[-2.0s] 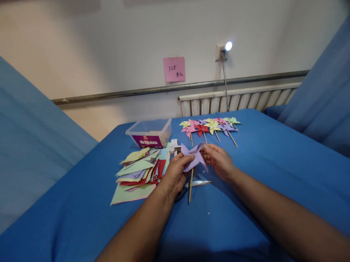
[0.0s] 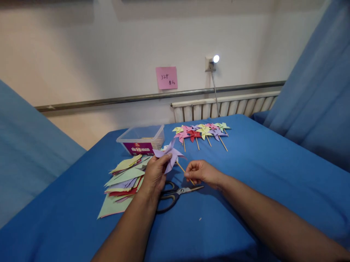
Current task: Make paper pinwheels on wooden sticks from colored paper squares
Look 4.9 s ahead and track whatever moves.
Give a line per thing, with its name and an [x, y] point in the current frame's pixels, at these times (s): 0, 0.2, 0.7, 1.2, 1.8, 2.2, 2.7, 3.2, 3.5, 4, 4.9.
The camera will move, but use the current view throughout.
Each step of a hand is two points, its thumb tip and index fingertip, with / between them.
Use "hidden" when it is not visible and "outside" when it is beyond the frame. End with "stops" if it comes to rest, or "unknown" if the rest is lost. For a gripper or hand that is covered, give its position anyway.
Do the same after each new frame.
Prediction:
purple paper pinwheel on a stick: [172, 156] [175, 150] [231, 131] [228, 132] stops
yellow pinwheel paper: [126, 164] [126, 164] [126, 164] [126, 164] [126, 164] [126, 164] [131, 163] [127, 160] [140, 147] [193, 153] [186, 153]
left hand: [174, 155]/[170, 151] [176, 153]/[171, 148] [184, 157]/[180, 153] [187, 160]/[186, 158] [198, 172]/[195, 168] [187, 171]/[189, 173] [136, 162]/[130, 170] [119, 160]/[118, 165] [143, 148]/[140, 151] [183, 165]/[189, 164] [181, 155]/[180, 154]
right hand: [183, 176]/[188, 176] [185, 168]/[190, 170] [237, 142]/[236, 144] [236, 140]/[236, 141] [220, 144]/[218, 143] [185, 159]/[185, 158] [185, 163]/[184, 164] [184, 166]/[182, 167] [181, 162]/[180, 170] [200, 142]/[190, 149] [192, 151]/[190, 152]

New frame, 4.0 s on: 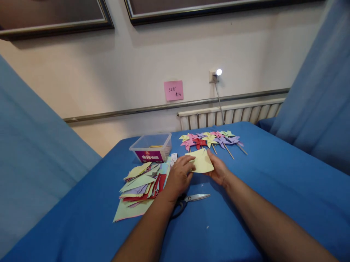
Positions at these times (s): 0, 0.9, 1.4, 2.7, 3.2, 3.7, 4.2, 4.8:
yellow pinwheel paper: [200, 161] [194, 161] [185, 162] [188, 163] [187, 163] [195, 171] [195, 171] [194, 166]
left hand: [191, 172]/[197, 171] [189, 163]/[188, 161] [186, 160]/[184, 155] [195, 166]/[192, 160] [195, 166]/[192, 163] [194, 175]/[194, 169] [194, 174]/[192, 167] [196, 168]/[192, 170]
right hand: [207, 150]/[197, 157] [199, 158]/[198, 159] [196, 165]/[195, 161] [197, 167]/[198, 170] [195, 168]/[197, 172] [199, 163]/[201, 153] [195, 171]/[197, 165] [195, 165]/[199, 162]

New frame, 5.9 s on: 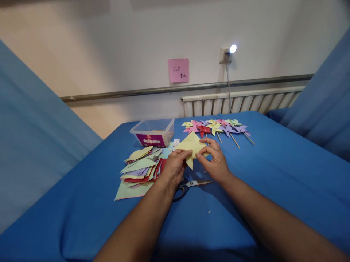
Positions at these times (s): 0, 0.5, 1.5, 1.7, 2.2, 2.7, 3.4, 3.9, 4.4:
yellow pinwheel paper: [192, 148] [193, 149] [198, 159] [198, 164] [199, 152] [198, 152] [189, 149] stops
left hand: [194, 151]/[190, 152] [197, 153]/[194, 154] [197, 160]/[192, 162] [196, 167]/[191, 168] [196, 152]/[193, 151] [199, 155]/[195, 155] [189, 151]/[189, 146] [190, 151]/[189, 146] [192, 152]/[191, 147]
right hand: [198, 154]/[199, 157] [199, 153]/[202, 157] [205, 145]/[209, 136] [198, 164]/[197, 150] [200, 151]/[204, 147] [198, 152]/[202, 148] [202, 153]/[203, 140] [192, 164]/[190, 161] [194, 160]/[193, 161]

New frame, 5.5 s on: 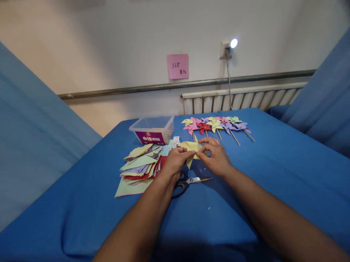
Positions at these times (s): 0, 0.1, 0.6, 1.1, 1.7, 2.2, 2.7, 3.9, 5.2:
yellow pinwheel paper: [191, 150] [191, 150] [191, 149] [191, 149] [199, 164] [198, 150] [197, 151] [192, 148] [190, 148]
left hand: [198, 152]/[191, 156] [197, 151]/[191, 155] [198, 150]/[191, 154] [198, 151]/[190, 155] [197, 166]/[193, 167] [197, 150]/[194, 149] [199, 152]/[195, 153] [195, 150]/[191, 150] [193, 149]/[189, 151]
right hand: [198, 152]/[200, 157] [198, 153]/[200, 157] [200, 153]/[200, 157] [199, 153]/[200, 157] [199, 161]/[196, 149] [200, 146]/[204, 143] [198, 149]/[202, 146] [198, 151]/[201, 155] [199, 147]/[205, 141]

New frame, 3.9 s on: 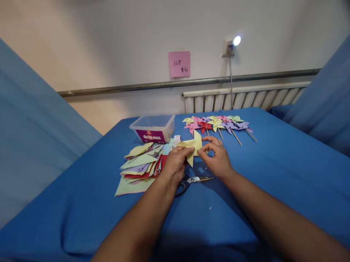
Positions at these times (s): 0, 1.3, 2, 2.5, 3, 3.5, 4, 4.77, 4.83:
yellow pinwheel paper: [193, 147] [191, 147] [186, 144] [173, 138] [176, 139] [177, 140] [179, 140] [183, 141] [182, 141]
left hand: [196, 150]/[192, 150] [194, 148]/[190, 151] [188, 147]/[186, 145] [175, 140]/[173, 139] [179, 141]/[177, 139] [181, 142]/[179, 139] [182, 142]/[181, 139] [185, 143]/[183, 141] [185, 142]/[183, 141]
right hand: [199, 151]/[202, 154] [201, 146]/[206, 140] [201, 144]/[202, 144] [183, 150]/[181, 149] [182, 150]/[180, 149] [182, 150]/[180, 145] [183, 150]/[179, 146] [196, 159]/[195, 159] [198, 158]/[197, 158]

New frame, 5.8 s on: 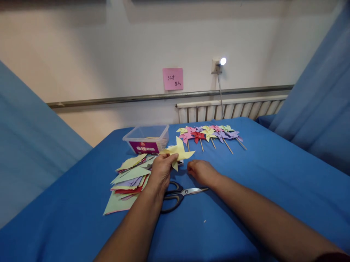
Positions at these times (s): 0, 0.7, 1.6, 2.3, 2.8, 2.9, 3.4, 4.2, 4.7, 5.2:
yellow pinwheel paper: [178, 153] [179, 153] [188, 153] [188, 156] [188, 155] [188, 155] [190, 155] [193, 158] stops
left hand: [180, 155]/[179, 153] [181, 154]/[180, 154] [189, 159]/[188, 161] [192, 160]/[190, 163] [192, 160]/[189, 165] [192, 160]/[189, 166] [189, 162]/[190, 160] stops

